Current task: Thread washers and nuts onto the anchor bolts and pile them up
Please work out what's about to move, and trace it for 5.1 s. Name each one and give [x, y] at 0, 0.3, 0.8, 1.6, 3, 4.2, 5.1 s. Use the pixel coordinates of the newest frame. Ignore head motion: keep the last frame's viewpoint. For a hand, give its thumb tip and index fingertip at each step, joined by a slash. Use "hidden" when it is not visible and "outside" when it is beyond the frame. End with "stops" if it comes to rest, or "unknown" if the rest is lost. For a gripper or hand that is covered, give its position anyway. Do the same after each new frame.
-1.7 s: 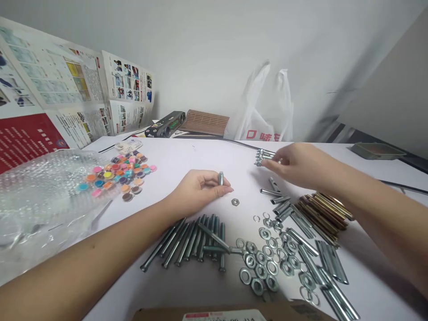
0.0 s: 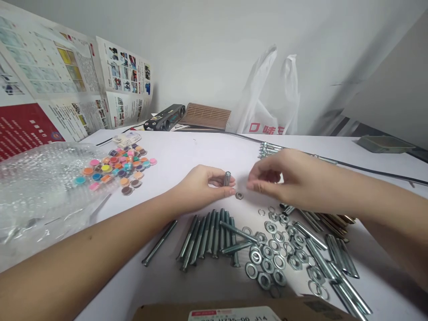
flat steel washer: [247, 230] [247, 230] [248, 230] [227, 178] stops
steel hex nut: hidden hidden hidden hidden [269, 226] [243, 190] [227, 173]
left hand: [237, 192]/[236, 185] [236, 185]/[235, 176] [234, 187]/[235, 187] [235, 188]/[236, 187] [234, 187]/[235, 188] stops
right hand: [250, 187]/[254, 193] [263, 223]/[277, 226] [255, 225]/[255, 230] [259, 210]/[265, 207] [273, 239]/[262, 229] [252, 202]/[249, 200] [234, 178]/[239, 177]

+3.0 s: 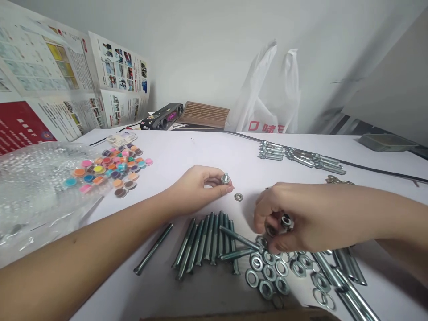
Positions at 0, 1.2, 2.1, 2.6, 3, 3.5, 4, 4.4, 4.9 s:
silver anchor bolt: [225, 180] [224, 180] [224, 180] [221, 179] [223, 178] [231, 182] [299, 160] [302, 161] hidden
steel hex nut: [271, 230] [243, 192] [226, 174] [222, 178] [225, 177] [232, 180] [267, 167] [291, 159] hidden
left hand: [234, 189]/[234, 190] [234, 190]/[234, 191] [234, 190]/[232, 191] [235, 190]/[234, 191] [235, 191]/[232, 193] [235, 191]/[234, 180] [210, 165]/[219, 198] [208, 154]/[212, 204] [230, 186]/[219, 207]
right hand: [276, 245]/[264, 234] [252, 205]/[249, 203] [233, 180]/[239, 179] [234, 178]/[230, 178] [229, 186]/[220, 178] [235, 171]/[240, 175] [292, 163]/[294, 160] [290, 154]/[308, 156] [296, 198]/[287, 195]

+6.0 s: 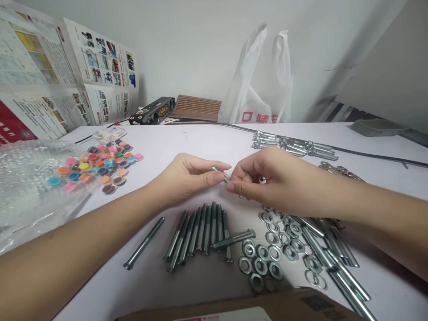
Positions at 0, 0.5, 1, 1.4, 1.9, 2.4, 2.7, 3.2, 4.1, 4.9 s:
silver anchor bolt: [221, 174] [212, 172] stops
silver expansion sleeve: hidden [286, 197] [283, 196] [233, 152] [217, 165] [215, 174] [214, 172] hidden hidden hidden
flat steel washer: hidden hidden hidden [266, 218] [266, 218] [266, 218] [244, 185] [214, 164] [213, 170] [214, 170]
thin spring washer: hidden hidden hidden hidden hidden hidden hidden hidden [264, 209] [231, 177]
left hand: [225, 175]/[229, 170] [222, 171]/[216, 172] [222, 183]/[220, 183] [224, 184]/[220, 183] [223, 184]/[223, 182] [223, 183]/[223, 175] [223, 179]/[224, 175] [223, 179]/[222, 177] stops
right hand: [230, 188]/[247, 197] [286, 181]/[291, 189] [294, 196]/[287, 200] [238, 159]/[239, 161] [225, 169]/[218, 165] [276, 220]/[273, 221] [249, 195]/[254, 197] [216, 164]/[227, 176] [277, 219]/[268, 220] [235, 182]/[239, 188]

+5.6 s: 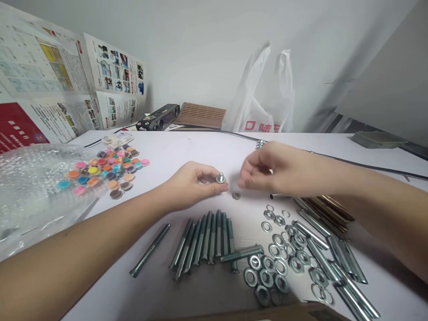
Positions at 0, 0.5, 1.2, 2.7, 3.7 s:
steel hex nut: [269, 215] [268, 212] [221, 175] [220, 176] [226, 179]
right hand: [244, 192]/[253, 194] [274, 220]/[281, 215] [226, 181]/[219, 181] [231, 166]/[242, 193] [227, 184]/[226, 184]

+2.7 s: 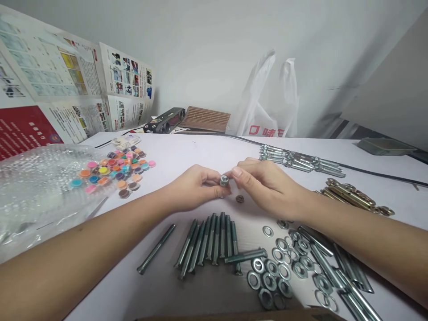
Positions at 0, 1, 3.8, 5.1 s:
silver anchor bolt: [245, 256] [245, 256] [245, 256] [224, 181]
left hand: [233, 193]/[230, 196] [233, 193]/[231, 193] [230, 186]/[227, 192] [231, 179]/[227, 179]
right hand: [237, 170]/[247, 196] [232, 187]/[231, 187] [277, 198]/[284, 200] [246, 206]/[259, 210]

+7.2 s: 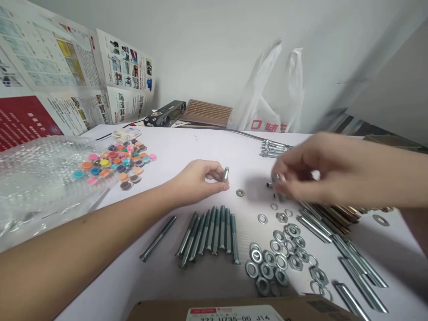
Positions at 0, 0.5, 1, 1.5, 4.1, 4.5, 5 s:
silver expansion sleeve: hidden [231, 162] [229, 175] [227, 180] hidden hidden hidden
left hand: [229, 188]/[227, 186] [231, 190]/[229, 187] [232, 191]/[232, 184] [236, 186]/[236, 179] [234, 189]/[231, 188] stops

